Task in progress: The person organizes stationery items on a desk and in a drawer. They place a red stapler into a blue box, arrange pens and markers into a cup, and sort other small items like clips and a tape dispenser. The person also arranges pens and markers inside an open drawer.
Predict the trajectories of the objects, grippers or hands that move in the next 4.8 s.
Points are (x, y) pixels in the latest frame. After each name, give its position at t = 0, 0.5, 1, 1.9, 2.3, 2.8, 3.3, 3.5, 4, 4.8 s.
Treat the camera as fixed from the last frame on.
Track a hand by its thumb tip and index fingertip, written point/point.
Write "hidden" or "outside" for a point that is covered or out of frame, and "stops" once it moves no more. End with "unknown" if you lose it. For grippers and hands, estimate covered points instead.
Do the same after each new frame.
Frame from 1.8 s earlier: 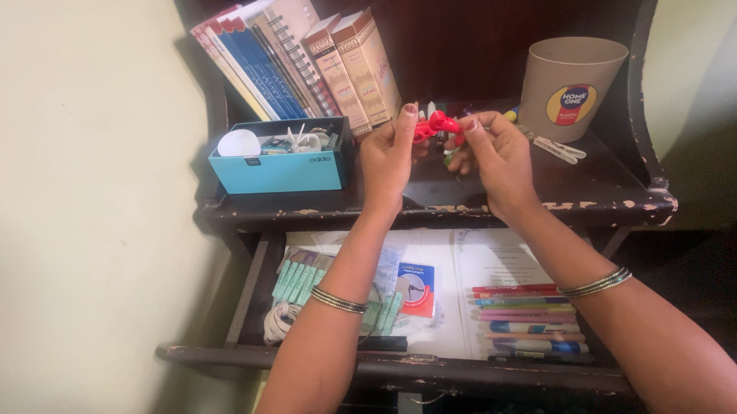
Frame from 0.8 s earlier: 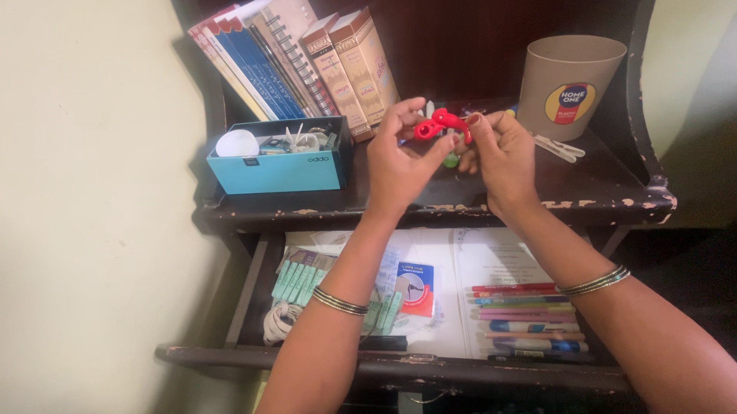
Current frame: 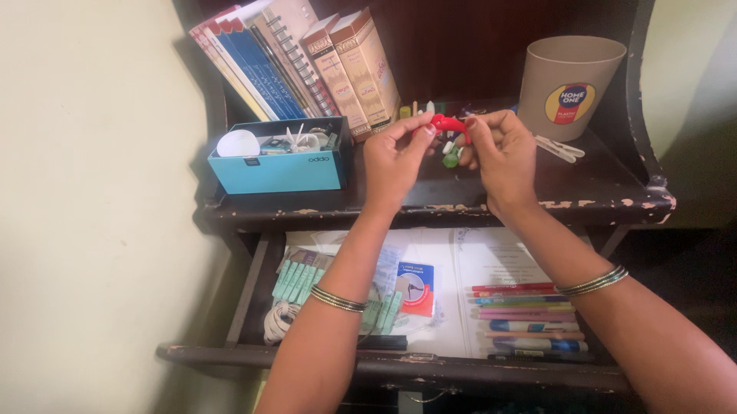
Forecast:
red plastic hinged tool: (446, 123) (444, 130) (444, 131) (438, 132) (434, 133) (434, 136) (434, 133) (433, 130) (438, 125) (441, 134)
left hand: (431, 129)/(432, 113) (421, 125)/(424, 112) (420, 123)/(425, 111) (414, 122)/(417, 116) (406, 120)/(410, 111) (409, 118)/(417, 111) (406, 125)/(410, 110) (405, 128)/(408, 109) (422, 131)/(426, 114) (444, 139)/(439, 121)
right hand: (473, 119)/(472, 126) (468, 125)/(469, 118) (468, 125)/(470, 119) (466, 127)/(473, 118) (462, 129)/(466, 118) (463, 127)/(460, 119) (458, 134)/(462, 119) (454, 141)/(460, 128) (449, 146)/(452, 129) (458, 141)/(462, 122)

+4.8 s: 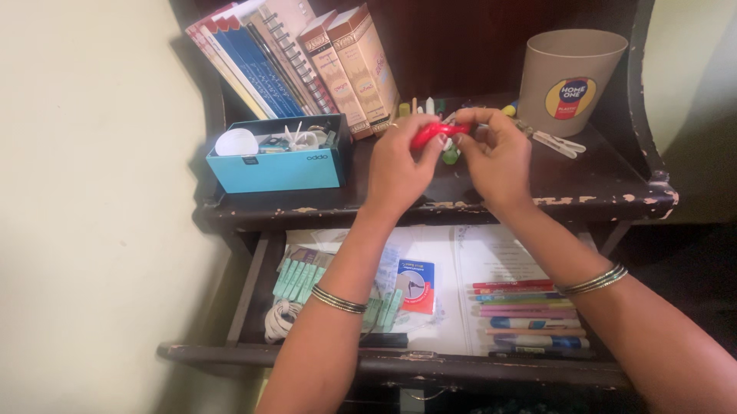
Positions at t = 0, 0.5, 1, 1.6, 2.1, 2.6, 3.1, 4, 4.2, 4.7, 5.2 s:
red plastic hinged tool: (438, 131) (422, 115) (302, 126) (300, 137) (299, 146) stops
teal correction pen: hidden hidden (480, 130) (480, 130) (480, 130) (480, 124) (498, 96) (456, 150) (483, 181) (513, 295) (520, 275)
left hand: (441, 137)/(436, 118) (405, 129)/(410, 109) (306, 134)/(296, 125) (322, 131)/(303, 137) (419, 153)/(430, 139) (420, 156)/(433, 146) (418, 153)/(429, 132) (444, 153)/(440, 141) (461, 190)/(455, 188) (496, 294)/(490, 288) (499, 273)/(501, 266)
right hand: (456, 139)/(460, 119) (454, 135)/(461, 110) (520, 108)/(515, 92) (602, 86)/(591, 81) (503, 129)/(503, 120) (505, 133)/(506, 123) (538, 91)/(539, 85) (473, 152)/(471, 140) (490, 134)/(475, 136) (511, 103)/(501, 110) (546, 85)/(541, 96)

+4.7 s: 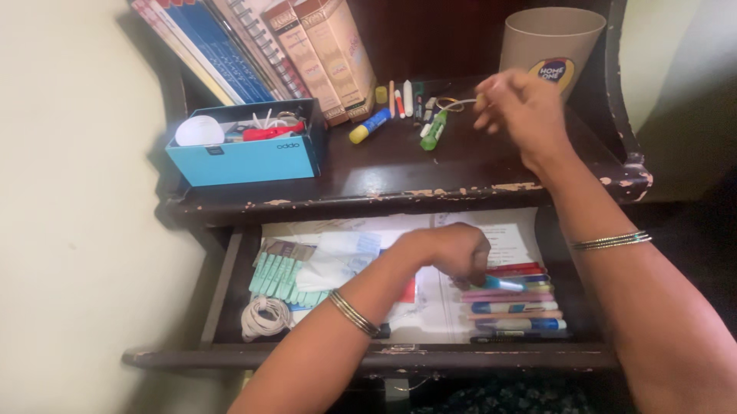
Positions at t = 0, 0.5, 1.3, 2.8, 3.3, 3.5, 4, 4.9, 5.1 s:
teal correction pen: (495, 283) (501, 262) (493, 267) stops
green glue bottle: (434, 131) (434, 131) (433, 129) (421, 141) (431, 126) (439, 112) (602, 2) hidden hidden
white clothespin: (530, 129) (530, 129) (530, 129) (497, 135) (486, 143) (486, 143) (486, 143) (486, 143) (476, 141)
left hand: (478, 282)/(472, 276) (480, 260)/(482, 253) (446, 163)/(450, 131) (402, 149)/(409, 127) (404, 127)/(409, 113) (409, 121)/(414, 110) (409, 134)/(401, 111) (349, 119)/(356, 110) (374, 140)/(364, 124)
right hand: (492, 84)/(482, 91) (528, 65)/(523, 77) (542, 84)/(556, 93) (495, 144)/(485, 123) (448, 136)/(440, 109) (461, 118)/(453, 91) (625, 27)/(641, 11) (532, 70)/(524, 59) (479, 132)/(482, 119)

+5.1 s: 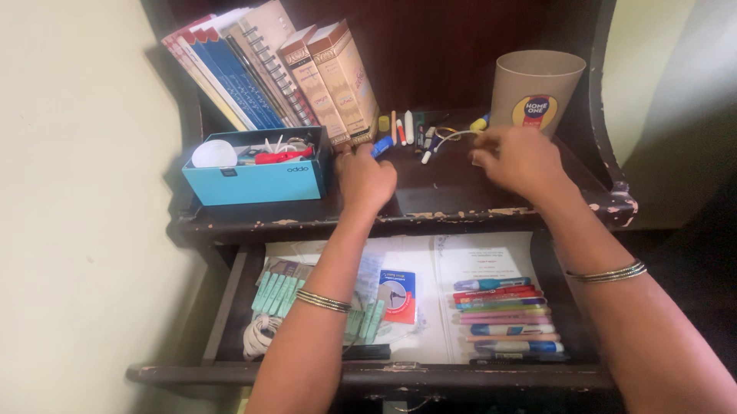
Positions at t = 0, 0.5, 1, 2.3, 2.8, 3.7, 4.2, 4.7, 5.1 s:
blue and yellow glue stick: (380, 147) (390, 148) (432, 151) (574, 69) (571, 67) hidden hidden hidden hidden
black marker with green cap: (420, 129) (420, 129) (420, 129) (420, 129) (420, 129) (420, 129) (424, 127) (420, 152) (433, 162)
white clothespin: (475, 164) (457, 161) hidden (468, 162) stops
left hand: (380, 162)/(371, 148) (383, 165)/(387, 157) (436, 159)/(430, 142) (430, 176)/(433, 172) (431, 176)/(434, 172) (398, 171)/(400, 142) (405, 175)/(395, 138) (383, 156)/(377, 137) (386, 151)/(387, 136)
right hand: (477, 157)/(480, 145) (461, 162)/(457, 146) (440, 161)/(437, 140) (596, 83)/(601, 73) (589, 85)/(590, 77) (576, 95)/(566, 85) (432, 175)/(421, 147) (422, 175)/(433, 170) (422, 178)/(442, 179)

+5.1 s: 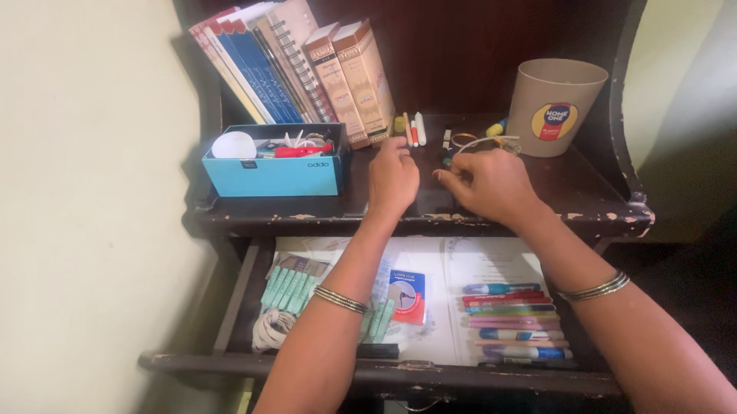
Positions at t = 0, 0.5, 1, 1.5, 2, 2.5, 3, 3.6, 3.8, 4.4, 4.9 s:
black marker with green cap: (448, 166) (461, 185) (482, 207) (485, 268) (484, 275) (485, 273) (502, 270) (479, 277) (476, 278) (479, 277) (487, 274)
peach pencil: (408, 129) (408, 129) (408, 129) (408, 129) (408, 129) (408, 129) (408, 129) (415, 116) (412, 115) (470, 123) (490, 276)
left hand: (401, 152)/(403, 138) (436, 185)/(444, 165) (483, 215)/(472, 201) (463, 278)/(479, 267) (462, 270)/(464, 268) (461, 279)/(460, 264) (461, 273)/(461, 268) (416, 137)/(416, 122) (412, 137)/(414, 133) (430, 155)/(434, 137) (458, 277)/(459, 267)
right hand: (438, 180)/(458, 182) (487, 202)/(485, 187) (510, 221)/(508, 215) (501, 275)/(488, 268) (501, 269)/(498, 267) (506, 291)/(507, 287) (523, 330)/(521, 333) (513, 306)/(511, 296) (512, 305)/(512, 294) (520, 297)/(513, 279) (526, 258)/(525, 255)

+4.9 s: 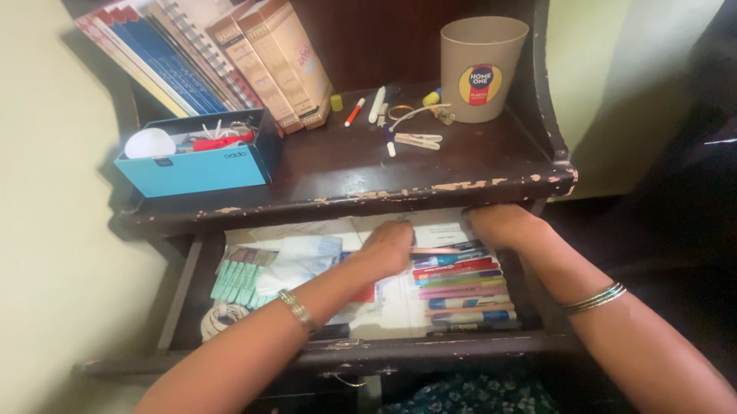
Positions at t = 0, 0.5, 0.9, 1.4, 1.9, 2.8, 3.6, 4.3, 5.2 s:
peach pencil: (435, 251) (436, 237) (438, 235) (442, 244) (441, 257) stops
left hand: (405, 255)/(406, 245) (411, 232)/(417, 228) (412, 237)/(419, 235) (413, 243)/(417, 239) (416, 241)/(417, 237) (410, 283)/(413, 272) (413, 279)/(415, 273) (417, 255)/(419, 254) (419, 254)/(416, 249)
right hand: (471, 229)/(471, 226) (462, 232)/(464, 235) (462, 230)/(460, 229) (460, 235)/(456, 236) (459, 256)/(449, 249) (456, 247)/(456, 249) (460, 269)/(459, 265) (455, 269)/(458, 269) (451, 258)/(445, 251)

